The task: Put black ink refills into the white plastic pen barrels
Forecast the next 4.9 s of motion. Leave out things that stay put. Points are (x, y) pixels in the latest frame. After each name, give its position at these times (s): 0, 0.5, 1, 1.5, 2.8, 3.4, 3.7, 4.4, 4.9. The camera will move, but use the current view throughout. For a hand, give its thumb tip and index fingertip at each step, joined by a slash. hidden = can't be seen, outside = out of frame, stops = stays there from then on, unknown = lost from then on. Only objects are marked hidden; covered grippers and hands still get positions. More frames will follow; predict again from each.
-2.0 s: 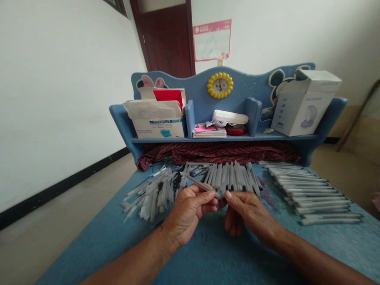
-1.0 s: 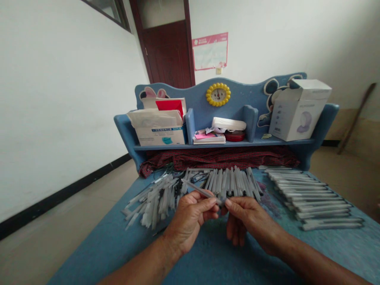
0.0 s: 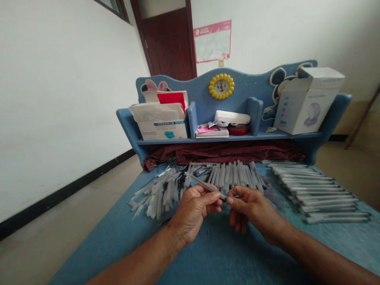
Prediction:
translucent white pen with black tip: (207, 187) (206, 185) (205, 187) (206, 189) (228, 174) (229, 173) (227, 174) (218, 186) (216, 189)
left hand: (220, 194)/(218, 192) (220, 193)/(219, 192) (217, 190)/(217, 193) (223, 195)/(222, 200) (200, 176)/(203, 178) (202, 173)/(201, 174) (201, 173)/(202, 173) (198, 175)/(199, 178) (198, 175)/(198, 182)
right hand: (226, 198)/(228, 204) (229, 194)/(229, 208) (228, 194)/(230, 207) (225, 205)/(225, 208) (241, 191)/(244, 200) (241, 190)/(245, 198) (241, 191)/(244, 198) (240, 197)/(241, 203) (239, 199)/(241, 206)

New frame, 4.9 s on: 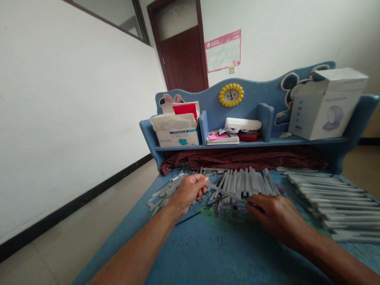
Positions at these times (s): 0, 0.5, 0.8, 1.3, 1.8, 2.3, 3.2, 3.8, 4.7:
translucent white pen with black tip: (227, 194) (227, 198) (226, 202) (227, 202) (224, 200) (225, 202) (231, 194) (269, 203) (353, 208)
left hand: (209, 179)/(210, 186) (212, 183)/(211, 191) (217, 187)/(215, 193) (218, 189)/(216, 195) (215, 185)/(214, 191) (219, 186)/(215, 196) (222, 184)/(222, 196) (239, 207)/(235, 220) (241, 216)/(237, 228)
right hand: (251, 206)/(253, 213) (248, 210)/(251, 215) (244, 215)/(241, 216) (245, 216)/(240, 215) (241, 215)/(235, 211) (241, 218)/(238, 219) (250, 203)/(250, 210) (291, 205)/(295, 215) outside/(354, 211)

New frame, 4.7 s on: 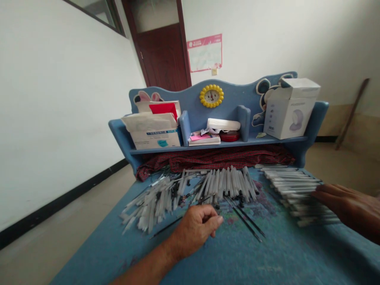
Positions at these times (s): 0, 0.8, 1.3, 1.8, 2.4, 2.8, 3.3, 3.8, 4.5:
translucent white pen barrel: hidden hidden hidden hidden (196, 185) (196, 199) (200, 206) (205, 214) (196, 203)
black ink refill: (246, 222) (246, 222) hidden hidden hidden (225, 222) (203, 249) (205, 236) hidden
left hand: (222, 219)/(218, 232) (192, 192)/(191, 198) (195, 197)/(196, 200) (200, 195)/(200, 197) (197, 197)/(193, 198) (197, 205)/(198, 202) (203, 211)/(201, 209) (208, 216)/(207, 215) (198, 204)/(200, 202)
right hand: (333, 202)/(314, 201) (319, 208)/(300, 207) (229, 213)/(230, 221) (243, 203)/(245, 210) (241, 216)/(237, 215) (244, 226)/(242, 235) (228, 269)/(209, 276) (224, 252)/(211, 256) (228, 213)/(222, 217)

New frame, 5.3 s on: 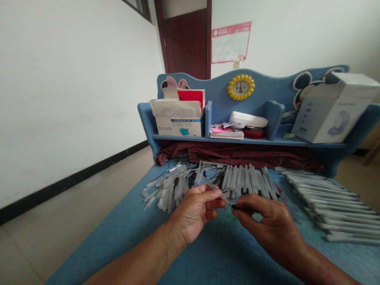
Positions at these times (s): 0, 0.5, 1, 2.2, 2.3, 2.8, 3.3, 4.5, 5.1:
translucent white pen barrel: (217, 192) (216, 190) (215, 189) (212, 187) (212, 186) (212, 189) (212, 189) (216, 194) (220, 198)
small black pen tip: (235, 207) (233, 207) (233, 204) (233, 203) (233, 203) (233, 204) (233, 206) (238, 208) (246, 206)
left hand: (222, 193)/(219, 191) (227, 197)/(223, 194) (228, 198)/(224, 194) (229, 200)/(221, 193) (229, 199)/(221, 194) (228, 198)/(221, 193) (229, 201)/(222, 195) (222, 192)/(218, 196) (228, 204)/(226, 198)
right hand: (238, 213)/(236, 216) (237, 212)/(231, 216) (236, 211)/(233, 216) (233, 203)/(234, 223) (235, 201)/(232, 221) (233, 205)/(233, 217) (232, 209)/(234, 216) (236, 205)/(240, 223) (243, 202)/(244, 219)

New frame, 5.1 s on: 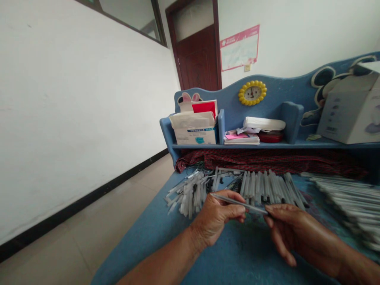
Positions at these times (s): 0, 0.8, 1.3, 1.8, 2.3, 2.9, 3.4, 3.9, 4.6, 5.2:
translucent white pen barrel: (239, 203) (239, 201) (244, 201) (243, 198) (243, 199) (242, 200) (244, 199) (244, 197) (253, 190) (247, 202)
translucent white pen barrel: (215, 178) (215, 178) (215, 178) hidden hidden (215, 206) (217, 212) stops
left hand: (247, 210)/(245, 204) (240, 205)/(239, 199) (249, 211)/(246, 195) (228, 173)/(230, 170) (223, 179)/(227, 177) (226, 175)/(227, 176) (234, 178)/(237, 178) (239, 177)/(236, 174) (230, 184)/(232, 183) (230, 191)/(231, 195)
right hand: (264, 208)/(266, 227) (263, 205)/(265, 224) (263, 218)/(266, 227) (264, 215)/(270, 226) (264, 215)/(268, 225) (264, 216)/(267, 228) (264, 214)/(268, 224) (265, 213)/(268, 224) (272, 201)/(275, 209) (268, 214)/(271, 224)

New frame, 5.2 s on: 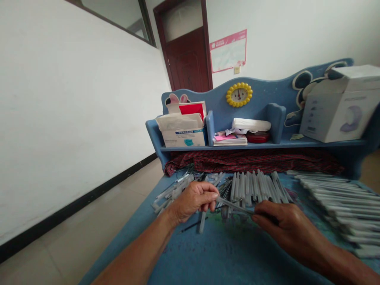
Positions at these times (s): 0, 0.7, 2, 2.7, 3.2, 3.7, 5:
translucent white pen barrel: (235, 206) (236, 214) (242, 216) (338, 204) (363, 205) hidden hidden
translucent white pen barrel: (203, 220) (203, 220) (203, 220) (203, 220) (203, 220) (203, 220) (248, 215)
left hand: (218, 195)/(219, 199) (226, 201)/(224, 205) (237, 206)/(235, 214) (244, 218)/(238, 222) (228, 198)/(223, 202) (228, 200)/(223, 204) (243, 226)/(244, 222)
right hand: (255, 217)/(258, 227) (252, 230)/(254, 239) (253, 226)/(252, 232) (353, 210)/(358, 222) outside (328, 209)/(328, 213) (271, 237)/(278, 254)

